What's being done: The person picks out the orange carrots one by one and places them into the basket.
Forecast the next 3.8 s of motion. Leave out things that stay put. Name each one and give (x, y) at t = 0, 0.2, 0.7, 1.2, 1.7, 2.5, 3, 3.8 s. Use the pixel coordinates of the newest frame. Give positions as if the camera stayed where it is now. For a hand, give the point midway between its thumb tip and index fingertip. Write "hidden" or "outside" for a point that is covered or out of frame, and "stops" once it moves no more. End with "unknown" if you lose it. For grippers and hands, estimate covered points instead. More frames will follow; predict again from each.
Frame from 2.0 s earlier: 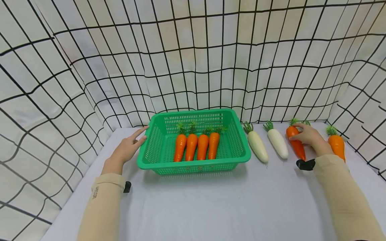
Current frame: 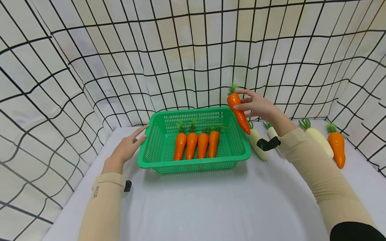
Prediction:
red-orange carrot: (238, 112) (232, 109) (220, 110) (218, 123) (221, 132) (221, 141) stops
right hand: (227, 100) (221, 97) (211, 99) (206, 114) (207, 123) (211, 131) (212, 129) (238, 116)

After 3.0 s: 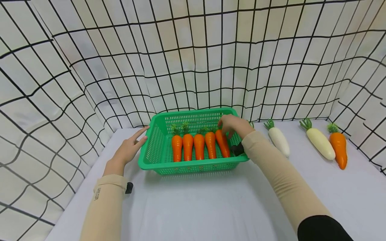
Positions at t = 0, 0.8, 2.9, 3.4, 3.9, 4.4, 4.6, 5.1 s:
light orange carrot: (340, 149) (340, 149) (340, 148) (338, 135) (317, 120) (284, 112) (269, 110) (232, 110)
right hand: (212, 130) (239, 116) (329, 135) (330, 122) (307, 105) (272, 97) (258, 96) (221, 97)

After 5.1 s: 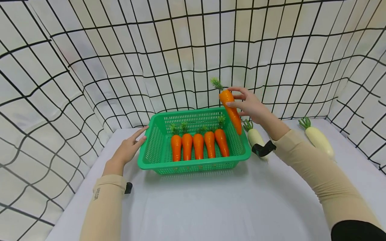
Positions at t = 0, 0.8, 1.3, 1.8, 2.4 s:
light orange carrot: (231, 110) (204, 121) (206, 128) (204, 133) (203, 141)
right hand: (220, 96) (191, 109) (192, 115) (192, 122) (194, 130)

